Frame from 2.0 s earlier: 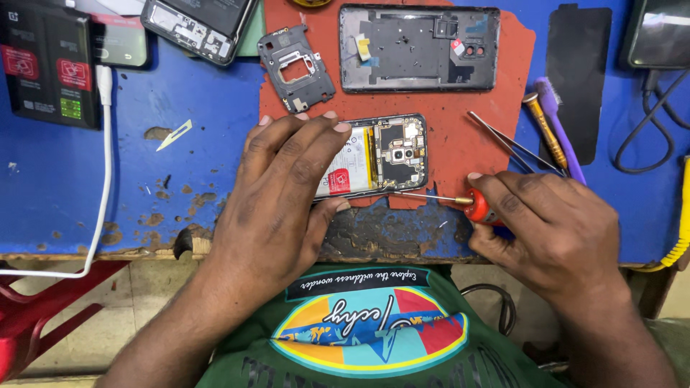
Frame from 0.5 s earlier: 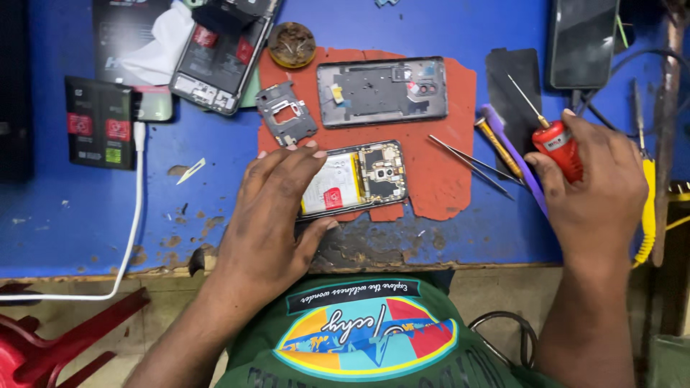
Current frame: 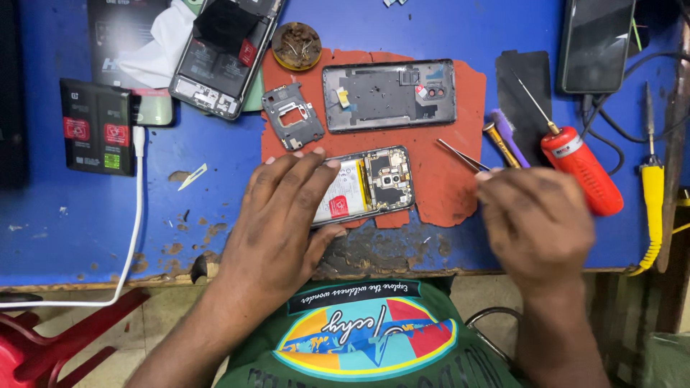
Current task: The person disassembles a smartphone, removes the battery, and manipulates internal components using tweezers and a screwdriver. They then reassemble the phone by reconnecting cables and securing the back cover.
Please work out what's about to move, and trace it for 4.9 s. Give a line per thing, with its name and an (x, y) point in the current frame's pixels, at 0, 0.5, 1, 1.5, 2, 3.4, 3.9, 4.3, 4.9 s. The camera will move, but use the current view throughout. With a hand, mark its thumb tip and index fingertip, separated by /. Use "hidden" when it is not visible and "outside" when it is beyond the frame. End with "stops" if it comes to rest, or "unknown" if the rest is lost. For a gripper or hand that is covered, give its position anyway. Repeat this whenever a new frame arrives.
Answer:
opened smartphone with white battery: (339, 189) (352, 196) (346, 195) (340, 184) (345, 176) (337, 181) stops
gold precision screwdriver: (502, 148) (502, 148) (502, 148) (532, 176) (477, 206) (390, 210) (381, 211) (384, 210) (392, 210)
metal tweezers: (466, 157) (466, 157) (466, 157) (481, 170) stops
purple toothbrush: (512, 143) (512, 143) (512, 143) (530, 120) (529, 156) stops
left hand: (340, 233)/(332, 163) (351, 242)/(324, 184) (344, 234)/(326, 182) (338, 229)/(329, 166) (341, 221)/(342, 180) (338, 224)/(339, 181) (338, 226)/(340, 184) (339, 225)/(340, 183) (351, 226)/(349, 197)
right hand: (489, 185)/(493, 180) (409, 241)/(417, 233) (509, 166)/(526, 164) (553, 155)/(568, 150) (468, 208)/(524, 183) (393, 213)/(384, 214) (412, 209)/(397, 212) (409, 211)/(400, 204) (408, 207)/(405, 198)

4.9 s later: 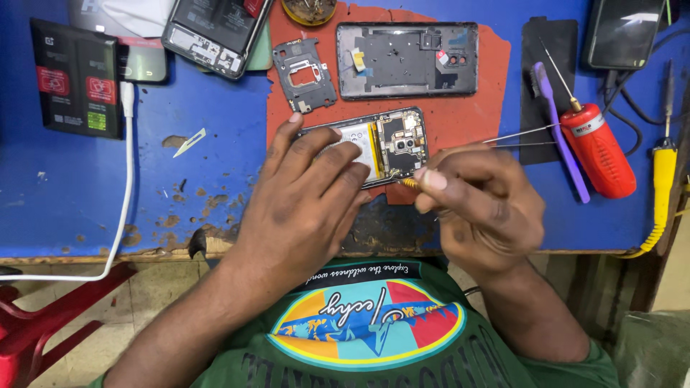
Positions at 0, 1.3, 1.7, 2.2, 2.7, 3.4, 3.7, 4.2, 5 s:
gold precision screwdriver: (412, 183) (385, 190) (385, 188) (385, 185) (394, 185) (406, 185) (500, 162) (500, 171) (500, 171)
metal tweezers: (515, 139) (515, 139) (515, 139) (515, 139) (515, 139) (515, 139) (515, 139) (492, 135) (419, 244)
left hand: (363, 200)/(362, 169) (348, 200)/(352, 178) (348, 198)/(352, 177) (351, 198)/(353, 177) (349, 199)/(352, 176) (358, 197)/(353, 181) (352, 192)/(353, 179) (351, 197)/(351, 183) (349, 199)/(351, 178)
right hand: (425, 180)/(431, 169) (389, 205)/(385, 211) (410, 187)/(393, 191) (411, 192)/(395, 187) (411, 192)/(398, 182) (446, 180)/(469, 163) (516, 173)/(525, 153) (527, 132)/(528, 116) (385, 220)/(391, 214)

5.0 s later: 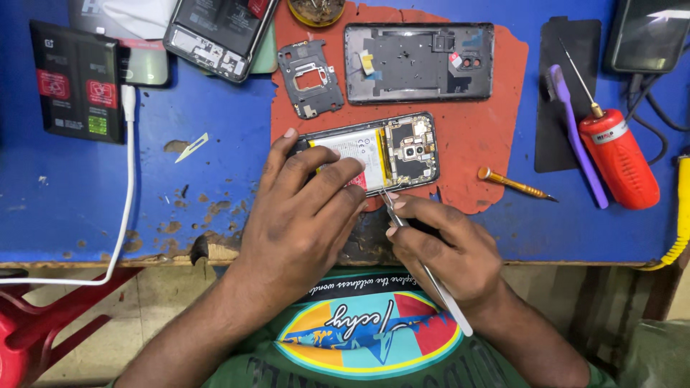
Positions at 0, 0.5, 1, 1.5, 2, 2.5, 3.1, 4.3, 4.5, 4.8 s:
metal tweezers: (427, 263) (407, 261) (407, 262) (406, 262) (399, 259) (402, 260) (412, 259) (455, 247) (475, 225) (469, 221)
left hand: (355, 211)/(358, 190) (352, 212)/(358, 189) (351, 212)/(358, 191) (352, 212)/(359, 190) (355, 213)/(361, 190) (353, 213)/(358, 191) (352, 211)/(359, 190) (358, 235)/(364, 220) (362, 229)/(365, 215) (361, 229)/(366, 208)
right hand: (392, 232)/(399, 228) (382, 236)/(382, 229) (381, 234)/(382, 228) (380, 235)/(382, 228) (386, 231)/(382, 223) (388, 226)/(381, 222) (389, 232)/(387, 220) (418, 217)/(423, 207) (425, 215)/(452, 203) (420, 210)/(448, 201)

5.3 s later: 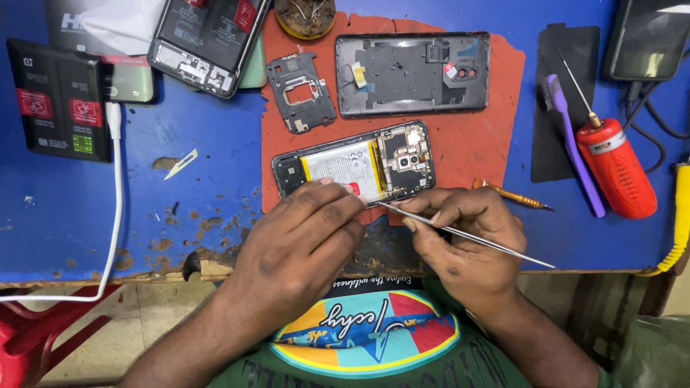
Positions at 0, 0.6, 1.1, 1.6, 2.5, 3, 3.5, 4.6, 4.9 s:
metal tweezers: (467, 236) (462, 243) (468, 238) (473, 298) (415, 220) (416, 218) (414, 219) (635, 160) (601, 159)
left hand: (352, 241)/(359, 219) (356, 234)/(360, 212) (360, 230)/(358, 214) (369, 276)/(370, 269) (357, 245)/(370, 221) (362, 243)/(370, 222) (362, 245)/(372, 226) (455, 92)/(464, 83) (439, 91)/(460, 80)
right hand: (418, 222)/(444, 216) (408, 222)/(426, 219) (413, 225)/(429, 219) (421, 312)/(425, 284) (425, 237)/(415, 204) (432, 247)/(413, 202) (422, 234)/(414, 202) (560, 151)/(581, 119) (538, 160)/(560, 141)

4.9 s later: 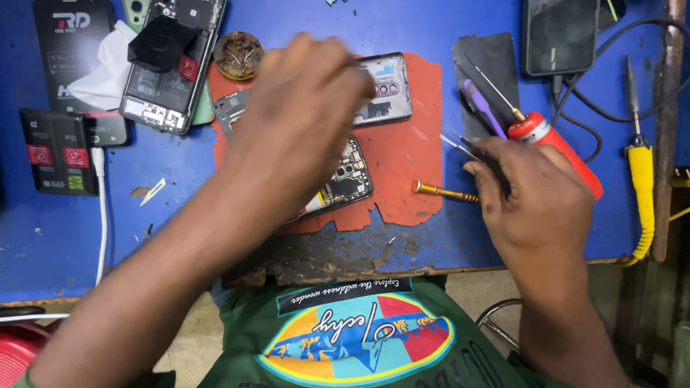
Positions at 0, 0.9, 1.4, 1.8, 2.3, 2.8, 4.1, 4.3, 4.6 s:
metal tweezers: (470, 151) (493, 159) stops
scalpel blade: (153, 192) (153, 192) (180, 198) (174, 200) (178, 206) (182, 213) (197, 246) (188, 250) (189, 247)
left hand: (347, 111)/(360, 100) (267, 245)/(259, 228) (163, 210)/(162, 190) (161, 203)/(159, 194) (164, 205)/(162, 204) (159, 227)/(164, 208) (204, 277)/(196, 242) (187, 278)/(173, 246) (177, 270)/(167, 245)
right hand: (469, 162)/(481, 143) (452, 201)/(458, 185) (375, 226)/(373, 224) (378, 217)/(379, 213) (364, 225)/(358, 222) (365, 230)/(358, 225) (218, 267)/(204, 246) (215, 264)/(210, 249) (208, 258)/(218, 250)

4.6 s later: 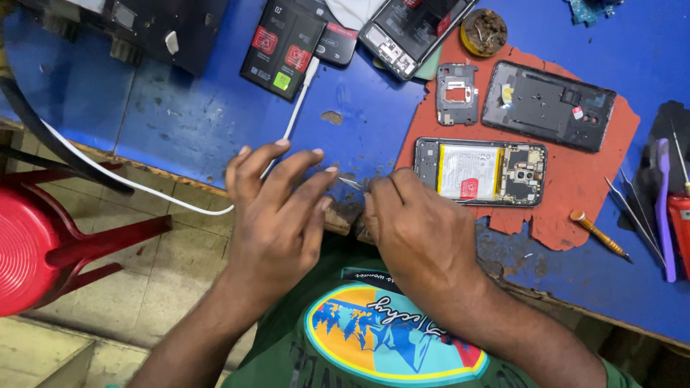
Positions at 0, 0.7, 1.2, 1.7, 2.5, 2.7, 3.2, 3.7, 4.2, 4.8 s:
scalpel blade: (351, 183) (366, 185) (523, 209) (527, 194) (524, 191) (522, 192) (519, 192) (531, 194) stops
left hand: (323, 201)/(332, 174) (342, 192)/(350, 172) (450, 230)/(468, 210) (462, 214)/(484, 192) (461, 215)/(482, 191) (461, 214)/(482, 191) (460, 215)/(482, 192) (467, 213)/(486, 191) (474, 214)/(492, 190) (487, 209)/(500, 191)
right hand: (365, 200)/(377, 196) (368, 212)/(371, 192) (514, 228)/(515, 215) (512, 216)/(518, 203) (508, 215)/(509, 205) (509, 216)/(506, 205) (506, 217)/(500, 207) (512, 218)/(511, 207) stops

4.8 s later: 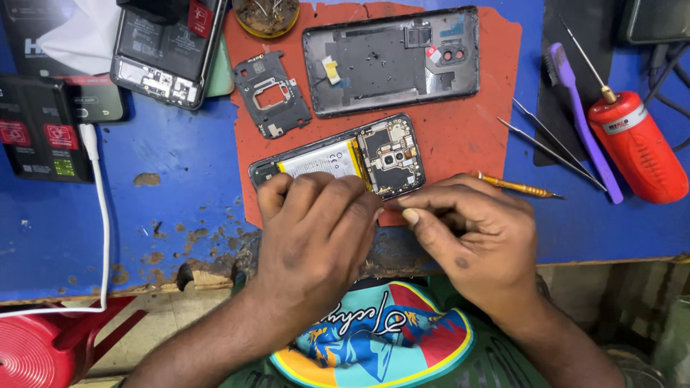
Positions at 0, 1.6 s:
opened smartphone with white battery: (337, 170) (304, 180)
scalpel blade: (392, 206) (418, 176)
left hand: (373, 216)/(375, 195) (224, 219)/(215, 192)

